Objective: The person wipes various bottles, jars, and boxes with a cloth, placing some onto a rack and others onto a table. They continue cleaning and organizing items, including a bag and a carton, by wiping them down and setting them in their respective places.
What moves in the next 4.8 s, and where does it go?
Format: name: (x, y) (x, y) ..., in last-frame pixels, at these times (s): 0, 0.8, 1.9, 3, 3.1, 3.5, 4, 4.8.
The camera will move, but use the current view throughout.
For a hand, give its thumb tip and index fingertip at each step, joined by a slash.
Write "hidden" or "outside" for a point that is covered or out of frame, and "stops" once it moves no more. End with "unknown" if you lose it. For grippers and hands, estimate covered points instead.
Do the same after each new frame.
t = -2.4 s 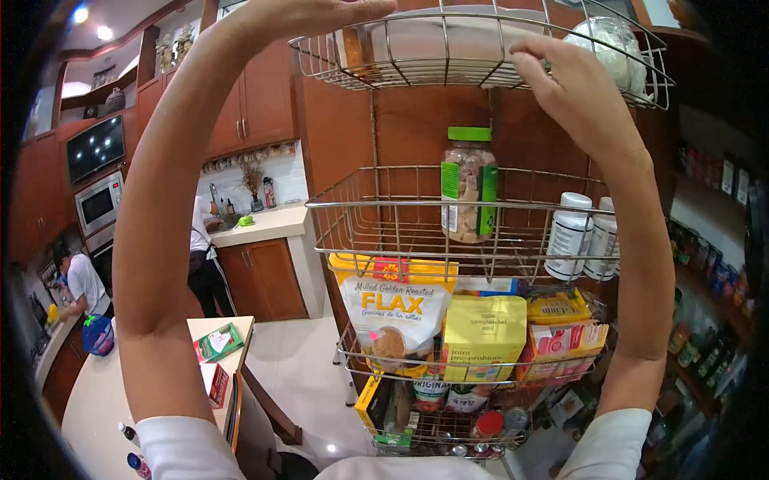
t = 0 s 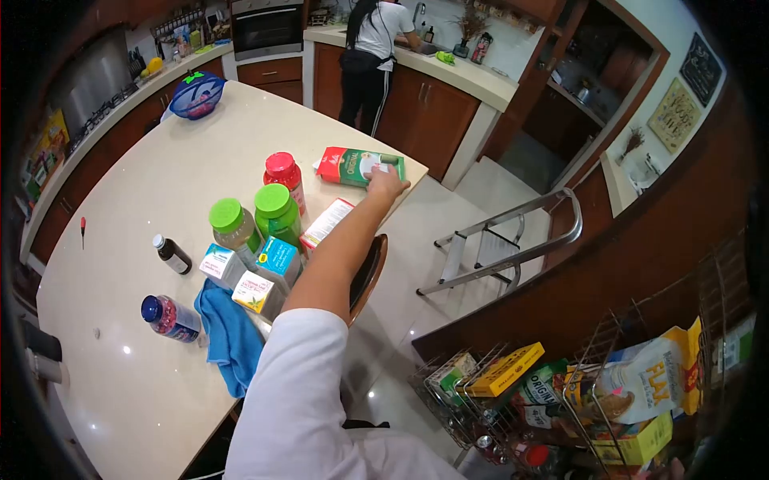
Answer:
Melitta coffee filter box: (358, 167) (349, 189) (547, 393) (491, 409) (504, 402) (521, 397) (547, 395) hidden
right hand: (659, 472)/(655, 465) outside/(651, 471) (558, 448)/(578, 386) (519, 438)/(533, 383) (530, 435)/(542, 382) (541, 430)/(552, 393) (546, 441)/(561, 398) unknown

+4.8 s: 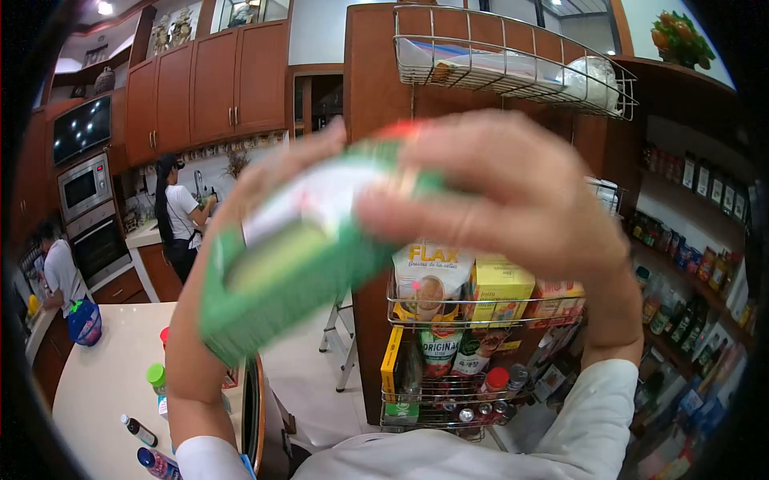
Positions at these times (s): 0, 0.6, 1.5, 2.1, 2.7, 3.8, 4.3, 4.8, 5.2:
Melitta coffee filter box: (315, 240) (468, 30) (458, 47) (450, 64) stops
blue Tums bottle: (157, 463) (157, 463) (157, 463) (151, 426) (350, 175) (445, 170) (459, 170) stops
clear Vitafusion jar with green lid: (159, 379) (159, 379) (159, 379) (159, 379) (159, 379) (159, 379) (144, 382) (101, 360) (115, 255)
green Vitafusion omega bottle: (180, 359) (180, 359) (180, 359) (180, 359) (180, 359) (180, 359) (180, 365) (167, 347) (230, 171)
left hand: (333, 134)/(356, 157) (235, 194)/(298, 206) (175, 477)/(133, 456) (183, 436)/(143, 400) (229, 362)/(165, 268) unknown
right hand: (448, 217)/(362, 206) (493, 18)/outside (192, 375)/(183, 369) (184, 450)/(127, 390) (341, 166)/(324, 134) unknown

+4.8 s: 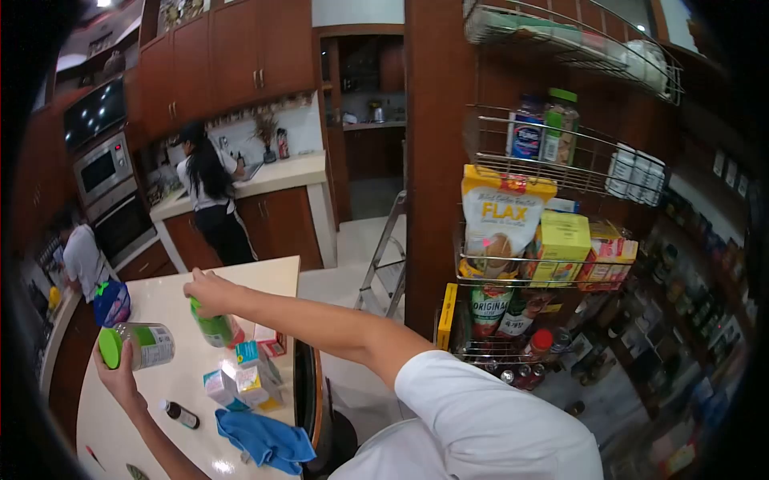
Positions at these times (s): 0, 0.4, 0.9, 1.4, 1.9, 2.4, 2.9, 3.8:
clear Vitafusion jar with green lid: (138, 346) (158, 223) (554, 74) (535, 117) (533, 131) (529, 131) (502, 128) (502, 124)
green Vitafusion omega bottle: (213, 319) (331, 111) (615, 104) (585, 142) (578, 141) (573, 140) (549, 134) (551, 133)
clear Vitafusion jar with green lid: (559, 127) (559, 127) (559, 127) (559, 127) (559, 127) (559, 127) (559, 127) (576, 135)
left hand: (123, 338)/(107, 329) (112, 264)/(103, 228) (577, 81)/(552, 22) (557, 84)/(534, 76) (545, 89)/(539, 89) (566, 106)/(547, 97) (533, 92)/(510, 94) (493, 73)/(445, 62)
right hand: (202, 307)/(191, 292) (343, 87)/(340, 50) (632, 102)/(632, 68) (584, 101)/(584, 87) (588, 110)/(586, 104) (576, 76)/(590, 94) (549, 95)/(556, 99) (574, 104)/(572, 102)

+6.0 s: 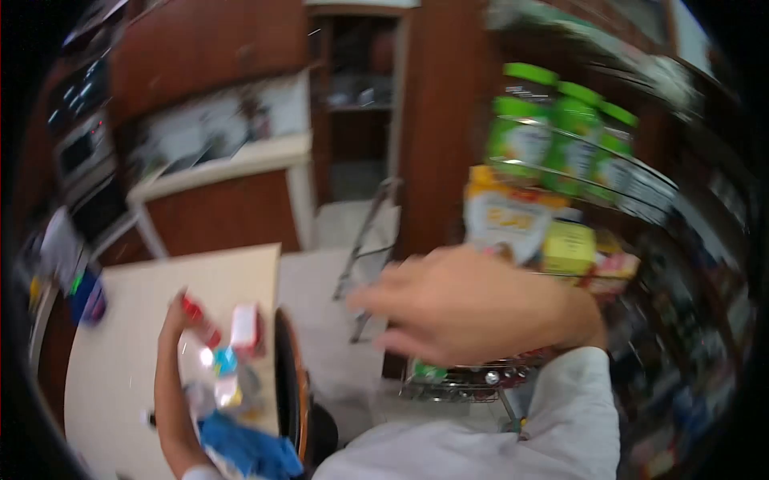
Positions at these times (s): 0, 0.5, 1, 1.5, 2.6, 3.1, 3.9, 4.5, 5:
clear Vitafusion jar with green lid: (521, 122) (521, 122) (521, 122) (521, 122) (514, 123) (550, 132) (493, 47) (342, 118) (316, 135)
clear Vitafusion jar with green lid: (610, 152) (610, 152) (610, 152) (610, 152) (612, 155) (637, 162) stops
red apple cider vinegar bottle: (199, 319) (193, 196) (498, 57) (512, 51) (551, 93) (551, 93) (551, 93) (512, 121) (521, 132)
left hand: (200, 316)/(185, 286) (173, 202)/(159, 177) (467, 38)/(451, 32) (497, 49)/(477, 27) (522, 79)/(516, 82) (561, 94)/(525, 69) outside (253, 74)/(266, 51) (244, 93)/(253, 78)
right hand: (393, 322)/(383, 290) (589, 239)/(583, 214) (642, 309)/(642, 288) (680, 223)/(682, 205) (601, 113)/(612, 109) (583, 110)/(571, 83) (566, 93)/(565, 88) (498, 84)/(497, 84) (540, 83)/(542, 91)

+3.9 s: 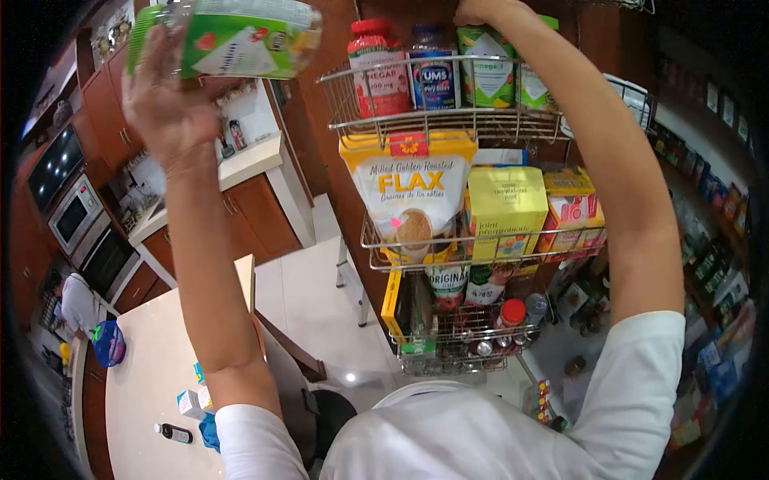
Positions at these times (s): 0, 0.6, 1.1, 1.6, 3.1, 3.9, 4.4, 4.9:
blue Tums bottle: (433, 70) (433, 70) (439, 71) (444, 81) stops
clear Vitafusion jar with green lid: (228, 38) (156, 176) (163, 185) (161, 189) (264, 165) outside hidden hidden
green Vitafusion omega bottle: (487, 62) (478, 71) (478, 71) (478, 36) (345, 47) stops
clear Vitafusion jar with green lid: (537, 74) (537, 74) (537, 74) (537, 74) (417, 22) hidden hidden hidden
red apple cider vinegar bottle: (379, 70) (382, 71) (371, 83) stops
left hand: (158, 39)/(152, 33) (90, 186)/(94, 163) (109, 183)/(114, 165) (111, 182)/(114, 164) (214, 138)/(207, 97) unknown
right hand: (459, 15)/(462, 12) (347, 41)/(357, 40) (413, 18)/(422, 24) outside/(440, 5) (383, 2)/(414, 14) outside unknown

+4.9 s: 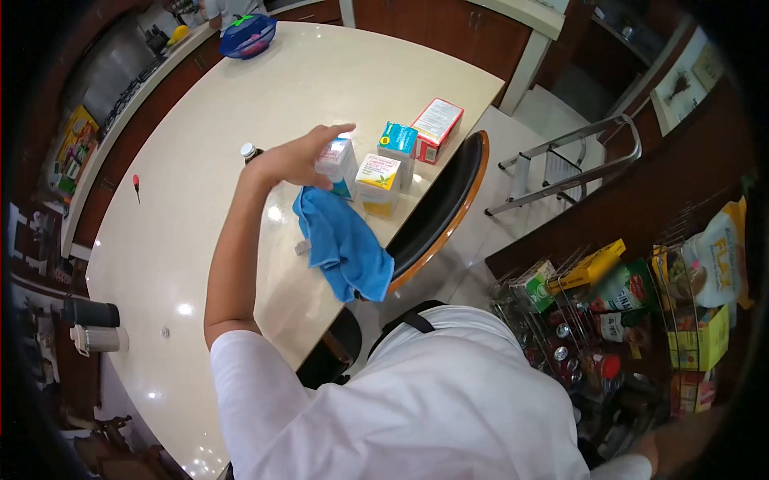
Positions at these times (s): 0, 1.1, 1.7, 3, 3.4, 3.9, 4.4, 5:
blue cloth: (342, 246) (342, 246) (342, 246) (350, 247) (440, 297) (690, 417) (646, 451) (636, 461)

